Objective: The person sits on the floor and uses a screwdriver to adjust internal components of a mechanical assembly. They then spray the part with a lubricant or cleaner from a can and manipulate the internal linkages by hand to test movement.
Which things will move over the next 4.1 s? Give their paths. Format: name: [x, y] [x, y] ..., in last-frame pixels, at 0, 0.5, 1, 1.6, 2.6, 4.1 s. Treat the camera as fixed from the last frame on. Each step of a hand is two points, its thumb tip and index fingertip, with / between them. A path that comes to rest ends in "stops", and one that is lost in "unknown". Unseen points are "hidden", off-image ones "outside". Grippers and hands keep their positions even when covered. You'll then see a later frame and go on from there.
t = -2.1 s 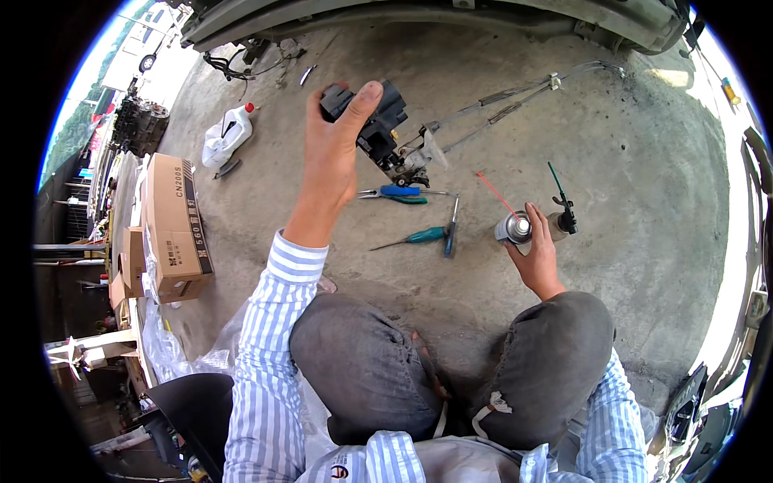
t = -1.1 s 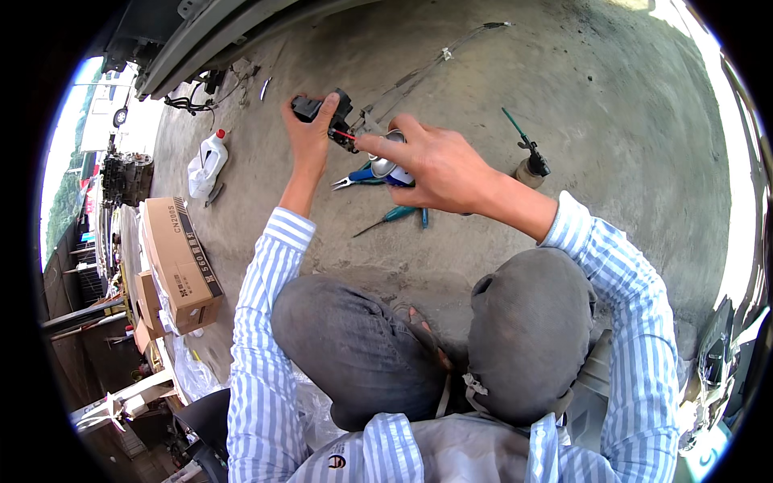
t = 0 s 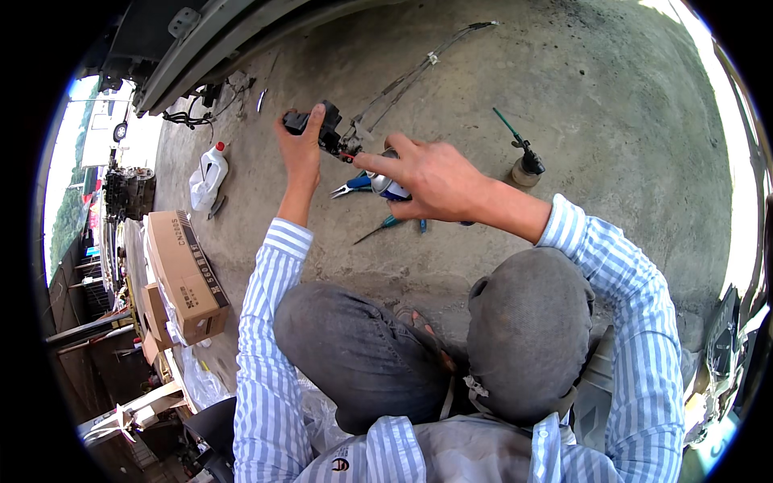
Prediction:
black door latch assembly with cables: [329, 133] [328, 132] [323, 135] [324, 132] [311, 132] [317, 117]
spray can with red straw: [394, 182] [394, 183] [396, 182] [401, 179] [453, 179] [491, 193]
left hand: [320, 108]/[296, 112] [319, 107]/[295, 111] [317, 108]/[293, 112] [318, 108]/[295, 111] [290, 108]/[286, 111] [274, 72]/[308, 75]
right hand: [401, 199]/[361, 161] [402, 200]/[363, 160] [404, 197]/[364, 159] [405, 195]/[365, 154] [454, 197]/[437, 149] [384, 122]/[391, 110]

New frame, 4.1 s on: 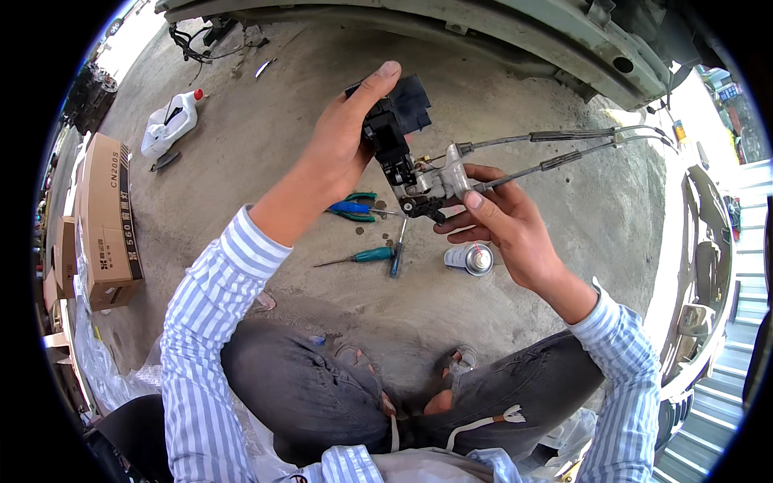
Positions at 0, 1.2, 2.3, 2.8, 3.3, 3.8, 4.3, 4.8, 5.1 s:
black door latch assembly with cables: [395, 142] [308, 125] [294, 159] hidden hidden hidden hidden hidden hidden
left hand: [389, 68]/[404, 91] [123, 204]/outside [248, 78]/[277, 49] unknown
right hand: [470, 191]/[457, 173] [431, 258]/[419, 208] [394, 244]/[385, 229] unknown

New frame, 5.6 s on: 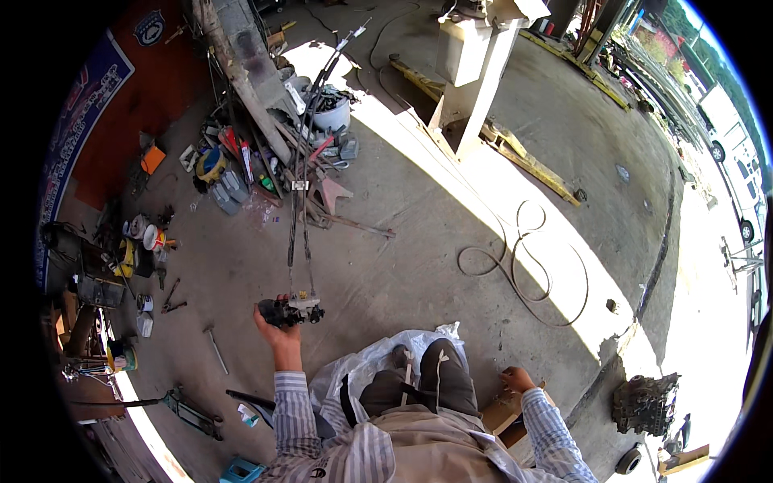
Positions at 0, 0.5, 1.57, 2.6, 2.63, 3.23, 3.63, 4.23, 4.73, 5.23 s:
black door latch assembly with cables: [290, 313] [313, 130] [330, 11] outside outside outside outside outside outside outside
air blow gun with long nozzle and hose: hidden hidden [377, 16] [377, 16] [377, 16] [381, 18] [366, 8] outside outside outside
left hand: [252, 305]/[268, 296] [285, 126]/[295, 120] [312, 8]/[317, 8] outside outside outside outside outside outside outside
right hand: [500, 374]/[501, 373] [445, 154]/[451, 157] [424, 38]/[425, 41] outside outside [371, 7]/[370, 8] outside outside outside outside

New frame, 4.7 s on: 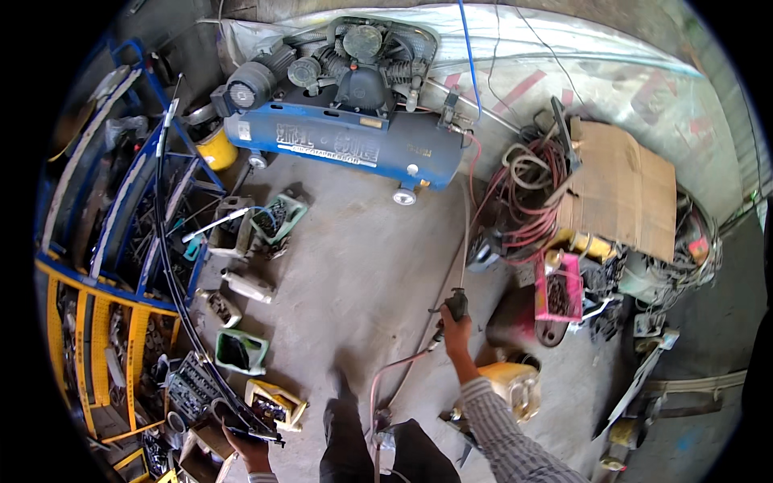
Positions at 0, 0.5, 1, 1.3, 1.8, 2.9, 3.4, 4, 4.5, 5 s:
black door latch assembly with cables: [248, 425] [230, 295] [285, 234] [265, 234] [260, 314] [215, 324] [227, 323] [233, 340] [238, 328] [233, 327]
air blow gun with long nozzle and hose: [455, 307] [466, 186] [457, 172] [462, 167] [476, 179] [392, 316] [400, 319] stops
left hand: [222, 420]/[243, 409] [218, 281]/[239, 278] [267, 215]/[282, 224] [266, 217]/[280, 226] [236, 294]/[250, 293] [188, 333]/[202, 311] [203, 328]/[215, 309] [255, 359]/[223, 344] [260, 336]/[240, 330] [254, 335]/[245, 333]
right hand: [443, 307]/[444, 307] [447, 156]/[472, 167] [445, 137]/[468, 140] [451, 137]/[472, 133] [465, 153]/[473, 149] [340, 282]/[339, 275] [359, 283]/[354, 274] [360, 275]/[359, 270] [360, 267]/[359, 263] [362, 276]/[351, 265]

